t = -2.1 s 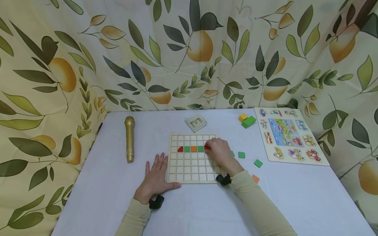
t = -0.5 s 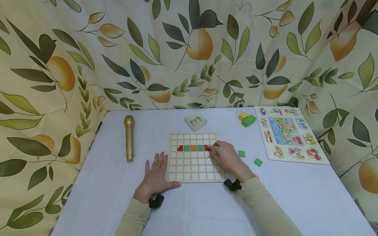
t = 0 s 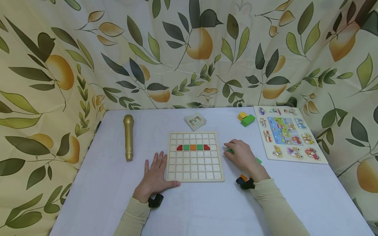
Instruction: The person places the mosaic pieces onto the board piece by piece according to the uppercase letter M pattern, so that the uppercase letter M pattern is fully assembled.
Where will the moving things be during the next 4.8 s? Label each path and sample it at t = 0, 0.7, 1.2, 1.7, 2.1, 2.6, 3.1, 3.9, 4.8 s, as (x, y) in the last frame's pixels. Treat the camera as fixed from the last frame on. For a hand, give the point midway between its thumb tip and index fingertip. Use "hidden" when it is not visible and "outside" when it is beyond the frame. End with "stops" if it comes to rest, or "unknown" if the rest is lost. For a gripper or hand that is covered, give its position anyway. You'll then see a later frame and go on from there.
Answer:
green square mosaic tile: (230, 151) (230, 152) (227, 151) (217, 149) (205, 150) (189, 151) (180, 153) stops
right hand: (230, 149) (236, 153) (232, 151) (223, 150) (211, 150) (195, 153) (186, 154) stops

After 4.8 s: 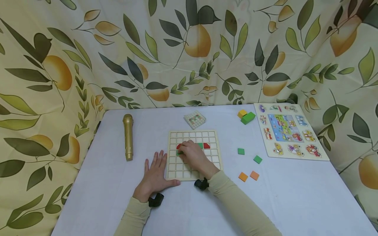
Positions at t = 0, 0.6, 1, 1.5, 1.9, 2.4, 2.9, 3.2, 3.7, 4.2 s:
green square mosaic tile: (241, 151) (241, 151) (241, 151) (241, 151) (241, 151) (241, 150) (241, 151) (241, 151) (236, 147) (228, 145)
right hand: (186, 154) (190, 154) (200, 153) (224, 146) (242, 146) (245, 150) (246, 152) (247, 152) (242, 147) (233, 145)

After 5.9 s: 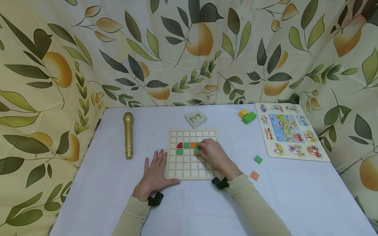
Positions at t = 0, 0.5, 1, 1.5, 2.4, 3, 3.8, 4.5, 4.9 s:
right hand: (202, 150) (201, 151) (199, 151) (200, 153) (213, 148) (238, 148) (260, 156) (263, 160) (262, 160)

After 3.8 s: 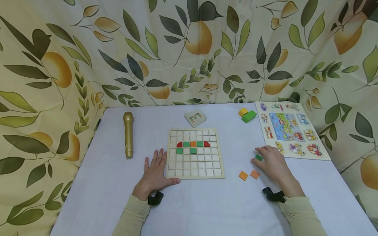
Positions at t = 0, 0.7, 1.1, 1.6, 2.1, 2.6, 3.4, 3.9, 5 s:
green square mosaic tile: (259, 157) (259, 159) (257, 158) (243, 152) (228, 149) (216, 149) (208, 150) stops
right hand: (260, 155) (263, 159) (262, 159) (247, 153) (232, 150) (222, 150) (214, 151) (213, 151) (213, 154)

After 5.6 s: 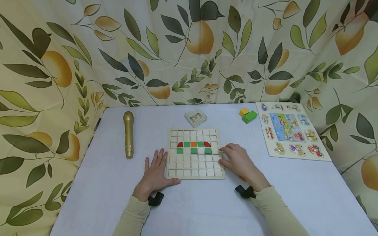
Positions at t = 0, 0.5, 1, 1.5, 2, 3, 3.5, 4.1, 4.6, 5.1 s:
orange square mosaic tile: (243, 177) (243, 177) (243, 177) (244, 175) (242, 172) (222, 160) (211, 156) (196, 156) (186, 157) (181, 158)
right hand: (226, 156) (239, 161) (244, 170) (248, 176) (249, 174) (229, 161) (216, 157) (201, 157) (192, 158) (187, 159)

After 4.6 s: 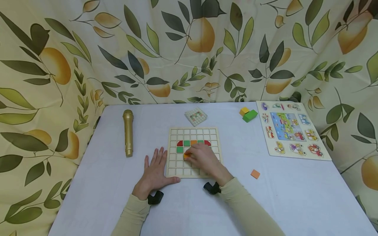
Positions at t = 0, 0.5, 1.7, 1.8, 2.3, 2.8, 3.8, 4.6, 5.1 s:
right hand: (192, 157) (187, 158) (186, 157) (186, 158) (187, 160) (197, 158) (244, 162) (260, 174) (258, 173)

